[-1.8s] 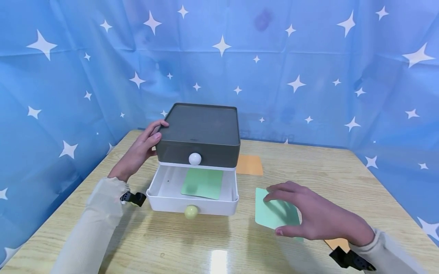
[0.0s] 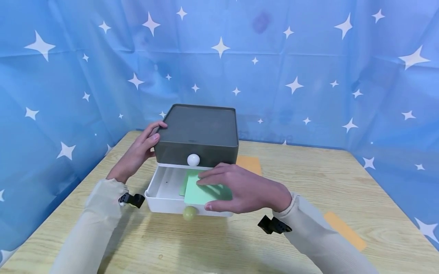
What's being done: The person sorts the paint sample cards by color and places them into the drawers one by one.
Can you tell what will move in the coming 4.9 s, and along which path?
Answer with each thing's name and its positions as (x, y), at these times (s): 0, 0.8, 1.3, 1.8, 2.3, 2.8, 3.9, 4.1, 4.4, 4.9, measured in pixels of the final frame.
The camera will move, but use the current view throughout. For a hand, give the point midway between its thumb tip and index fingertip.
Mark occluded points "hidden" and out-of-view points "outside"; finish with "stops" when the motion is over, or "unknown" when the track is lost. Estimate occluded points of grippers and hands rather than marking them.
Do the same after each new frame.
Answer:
white drawer with green knob: (191, 193) (191, 193) (191, 193) (191, 193) (192, 190) (195, 178) (196, 174) stops
olive green drawer with gray knob: hidden hidden hidden hidden hidden (196, 193) (196, 193) (197, 192) (196, 192) (193, 205)
right hand: (207, 197) (210, 199) (199, 215) (199, 216) (197, 206) (201, 187) (204, 196) (204, 198) (205, 199) (201, 224)

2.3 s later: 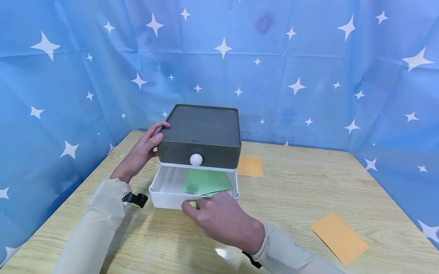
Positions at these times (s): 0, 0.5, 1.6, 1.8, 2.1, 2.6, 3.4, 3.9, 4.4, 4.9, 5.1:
white drawer with green knob: (195, 190) (197, 178) (199, 174) stops
olive green drawer with gray knob: hidden (199, 193) (199, 193) (199, 192) (199, 192) (195, 204) (194, 211) stops
right hand: (200, 206) (203, 187) (206, 196) (206, 198) (207, 199) (203, 223) (200, 241) (248, 187) (249, 167) stops

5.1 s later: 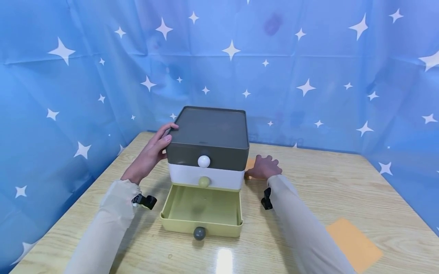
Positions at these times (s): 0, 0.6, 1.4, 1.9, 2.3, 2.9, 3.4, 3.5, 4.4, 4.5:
orange paint sample card: (254, 167) (261, 171) (267, 179) (266, 198) (252, 215) (222, 218) (214, 212) (214, 212) (209, 198) (209, 198)
right hand: (257, 167) (264, 169) (270, 187) (272, 209) (260, 224) (231, 229) (222, 222) (222, 221) (246, 208) (254, 208)

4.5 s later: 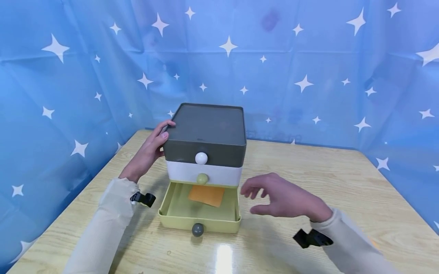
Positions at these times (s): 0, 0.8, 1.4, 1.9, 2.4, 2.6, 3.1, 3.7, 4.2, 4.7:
orange paint sample card: (348, 239) (348, 239) (346, 239) (340, 233) (323, 222) (317, 218) (294, 214) (278, 213) (264, 217) (247, 214)
right hand: (252, 205) (340, 227) (341, 233) (337, 229) (325, 225) (320, 224) (297, 222) (283, 224) (271, 229) (254, 224)

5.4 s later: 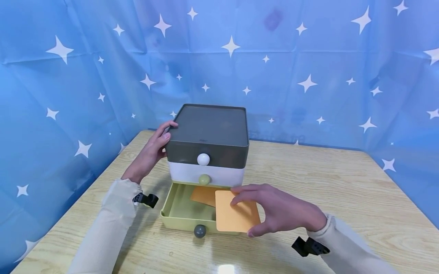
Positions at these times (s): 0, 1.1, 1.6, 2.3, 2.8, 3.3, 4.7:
orange paint sample card: (237, 212) (221, 210) (213, 200) (213, 200) (213, 200) (213, 200) hidden
right hand: (245, 222) (229, 218) (226, 210) (215, 220) (210, 238) (211, 230) unknown

